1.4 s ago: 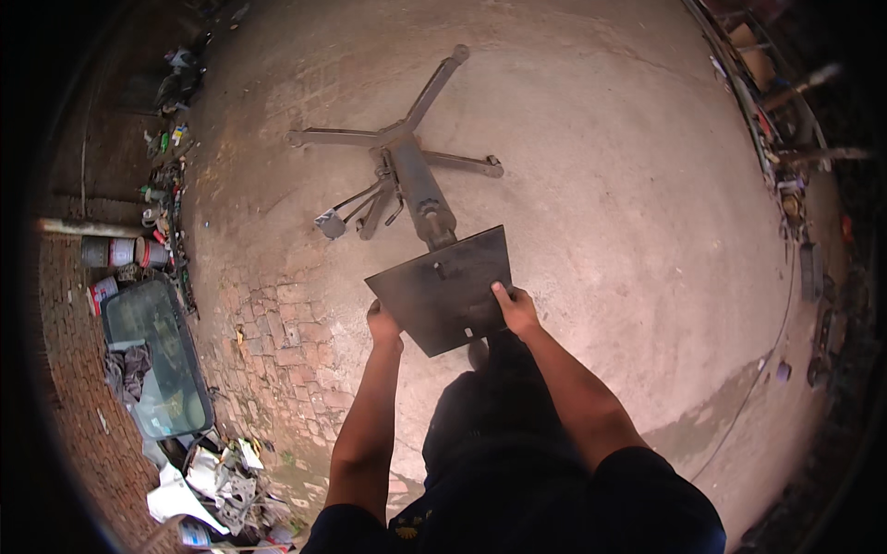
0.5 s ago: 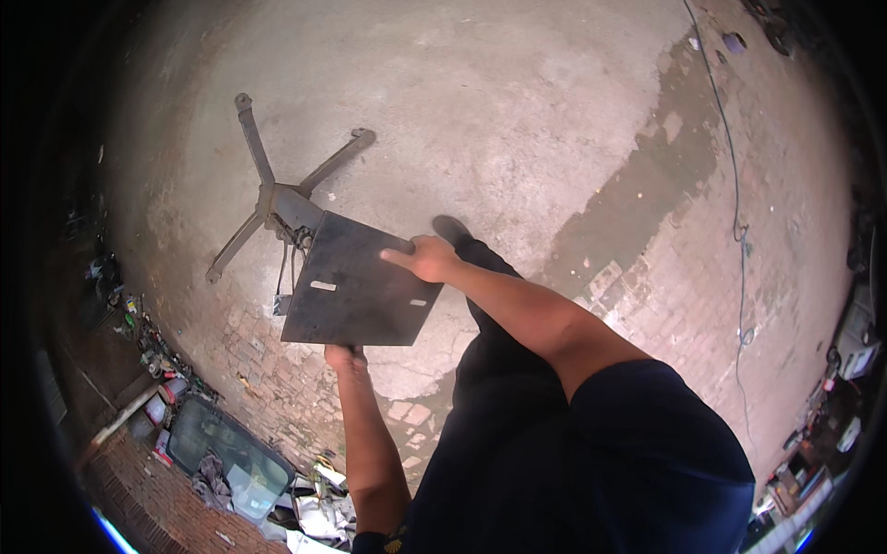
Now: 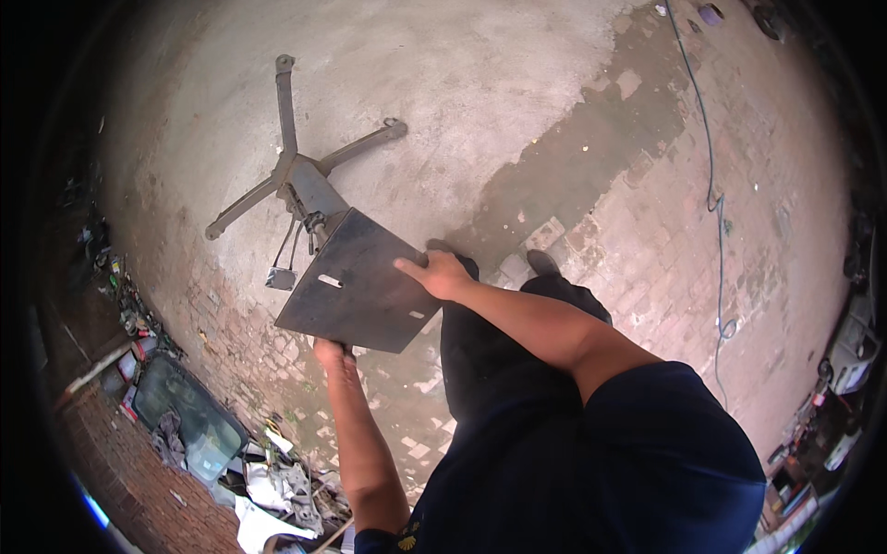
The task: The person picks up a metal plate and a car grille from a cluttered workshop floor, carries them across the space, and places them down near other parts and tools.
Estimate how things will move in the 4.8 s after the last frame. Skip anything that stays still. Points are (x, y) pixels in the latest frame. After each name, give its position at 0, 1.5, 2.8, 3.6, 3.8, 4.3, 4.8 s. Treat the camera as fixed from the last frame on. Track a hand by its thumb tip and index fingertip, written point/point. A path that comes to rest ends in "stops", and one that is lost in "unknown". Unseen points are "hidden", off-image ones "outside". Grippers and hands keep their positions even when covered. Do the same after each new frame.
transmission jack with black top plate: (333, 233) (588, 411) (648, 475) (675, 491) (678, 493) (691, 498) (702, 502)
left hand: (324, 319)/(331, 315) (554, 450)/(554, 446) (611, 496)/(609, 490) (651, 507)/(650, 504) (655, 511)/(654, 508) (671, 513)/(672, 512) (686, 513)/(687, 513)
right hand: (399, 265)/(427, 269) (624, 438)/(621, 429) (664, 491)/(658, 482) (689, 495)/(685, 487) (690, 498)/(686, 491) (701, 502)/(698, 495) (711, 501)/(709, 494)

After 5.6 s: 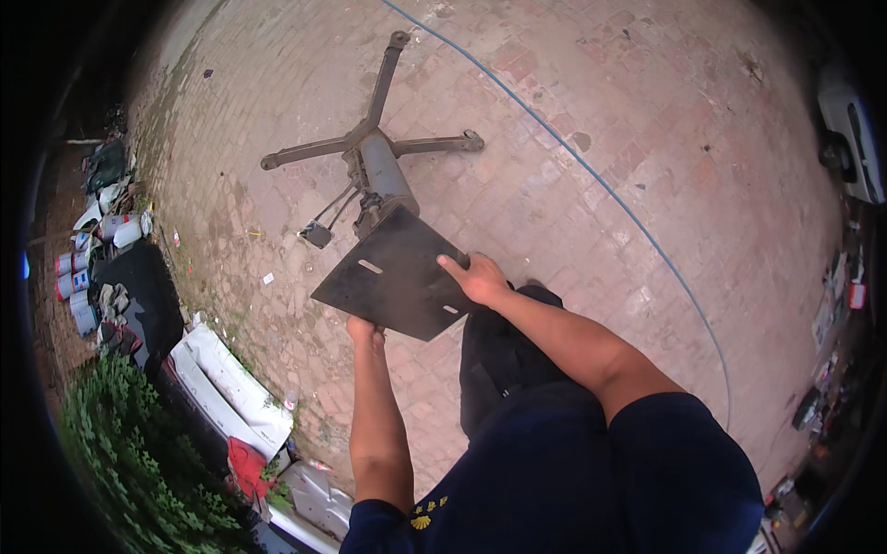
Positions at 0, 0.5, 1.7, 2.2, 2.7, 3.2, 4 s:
transmission jack with black top plate: (389, 211) (481, 304) (609, 465) (634, 485) (651, 498) (660, 505) (704, 495)
left hand: (360, 297)/(368, 296) (456, 378)/(461, 379) (559, 489)/(561, 483) (589, 509)/(591, 502) (613, 519)/(616, 516) (632, 527)/(635, 523) (688, 510)/(690, 508)
right hand: (444, 260)/(471, 269) (546, 356)/(555, 350) (635, 491)/(629, 478) (654, 508)/(647, 497) (670, 514)/(665, 504) (678, 515)/(674, 506) (727, 489)/(723, 477)

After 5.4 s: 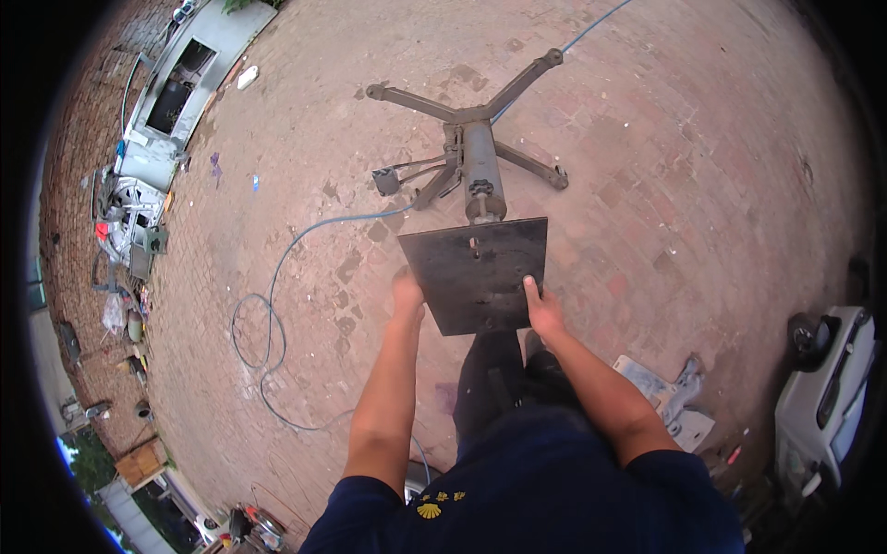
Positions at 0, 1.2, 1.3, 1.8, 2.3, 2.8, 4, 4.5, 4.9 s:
transmission jack with black top plate: (481, 201) (529, 283) (531, 290) (523, 280) (570, 324) (552, 357) (509, 413) (506, 436) (511, 432)
left hand: (417, 265)/(425, 267) (496, 376)/(495, 374) (501, 387)/(501, 385) (489, 380)/(490, 376) (560, 425)/(558, 422) (518, 442)/(522, 437) (457, 468)/(456, 454) (443, 488)/(446, 477) (445, 477)/(449, 462)
right hand: (527, 278)/(531, 292) (606, 366)/(593, 359) (611, 370)/(600, 364) (600, 358)/(590, 350) (661, 391)/(653, 378) (625, 428)/(621, 423) (522, 501)/(511, 489) (516, 522)/(510, 514) (525, 520)/(533, 513)

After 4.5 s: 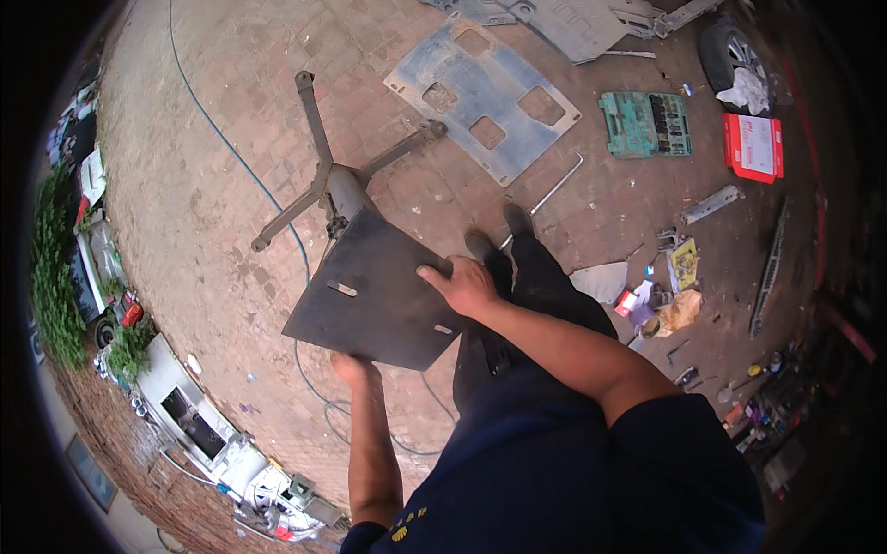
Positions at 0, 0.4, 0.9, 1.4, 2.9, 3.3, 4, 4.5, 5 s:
transmission jack with black top plate: (359, 238) (342, 234) (277, 220) (283, 193) stops
left hand: (337, 337)/(344, 327) (302, 329)/(309, 316) (233, 275)/(243, 264) (356, 341)/(356, 338) (602, 0)/outside (674, 69)/(663, 68) (524, 160)/(518, 167) (440, 278)/(440, 286) (464, 219)/(457, 222)
right hand: (421, 271)/(446, 271) (382, 259)/(405, 239) (256, 199)/(277, 175) (615, 210)/(628, 201) (539, 341)/(525, 340) (587, 299)/(573, 304) (701, 278)/(695, 280) (689, 244)/(687, 250) (677, 136)/(673, 144)

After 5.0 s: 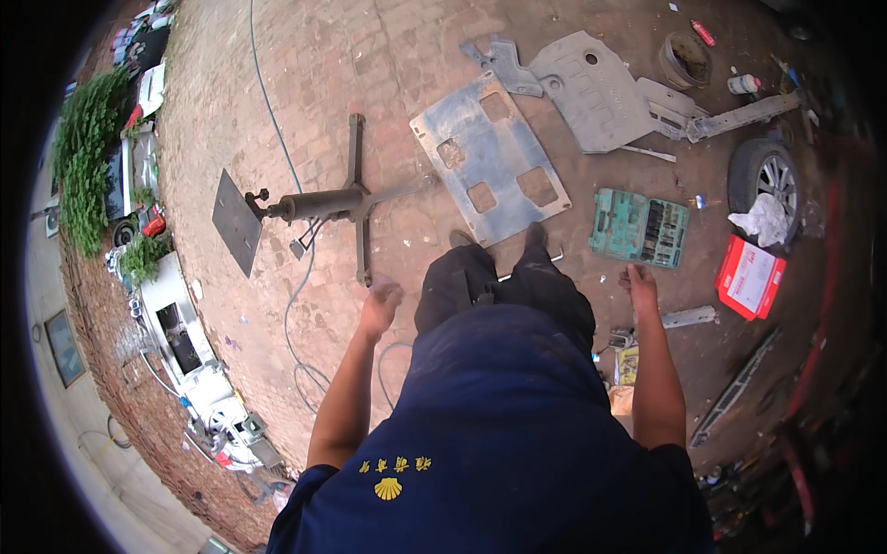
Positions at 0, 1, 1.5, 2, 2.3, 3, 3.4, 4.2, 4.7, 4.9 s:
left hand: (398, 292)/(399, 289) (334, 242)/(336, 249) (339, 202)/(346, 205) (330, 159)/(334, 164) (352, 133)/(353, 138) (548, 7)/(543, 13) (552, 14)/(544, 17) (601, 45)/(594, 44) (699, 89)/(691, 86) (694, 58)/(684, 57)
right hand: (631, 265)/(627, 270) (477, 222)/(490, 225) (547, 278)/(548, 287) (531, 227)/(535, 238) (564, 195)/(562, 206) (522, 279)/(507, 278) (577, 222)/(564, 225) (595, 286)/(581, 285) (564, 284)/(550, 277) (576, 261)/(561, 258)

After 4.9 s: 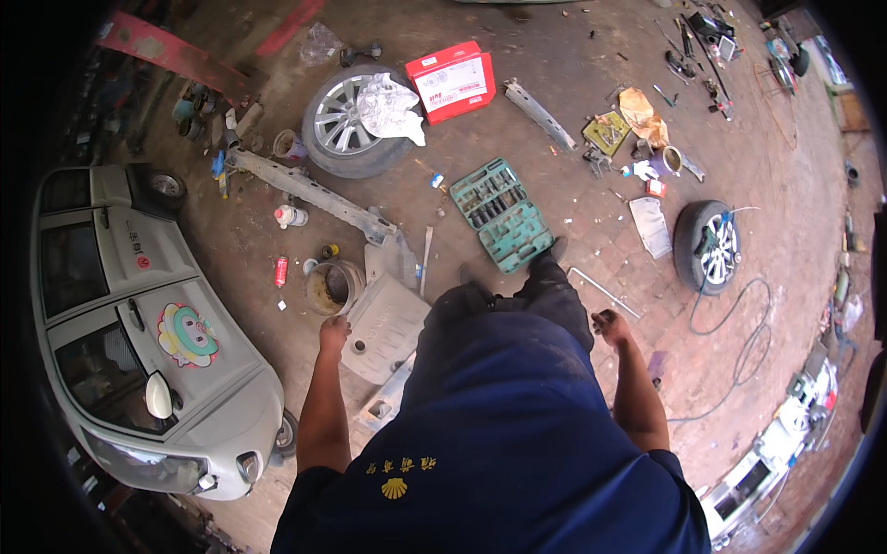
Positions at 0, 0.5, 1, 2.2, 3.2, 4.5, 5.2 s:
left hand: (344, 315)/(349, 319) (379, 309)/(382, 313) (364, 326)/(366, 333) (365, 271)/(366, 279) (499, 50)/(487, 60) (490, 4)/(484, 12) (472, 20)/(469, 25)
right hand: (593, 313)/(596, 321) (606, 286)/(606, 295) (596, 320)/(597, 327) (594, 305)/(596, 315) (656, 210)/(648, 217) (632, 145)/(629, 160) (636, 119)/(633, 131)

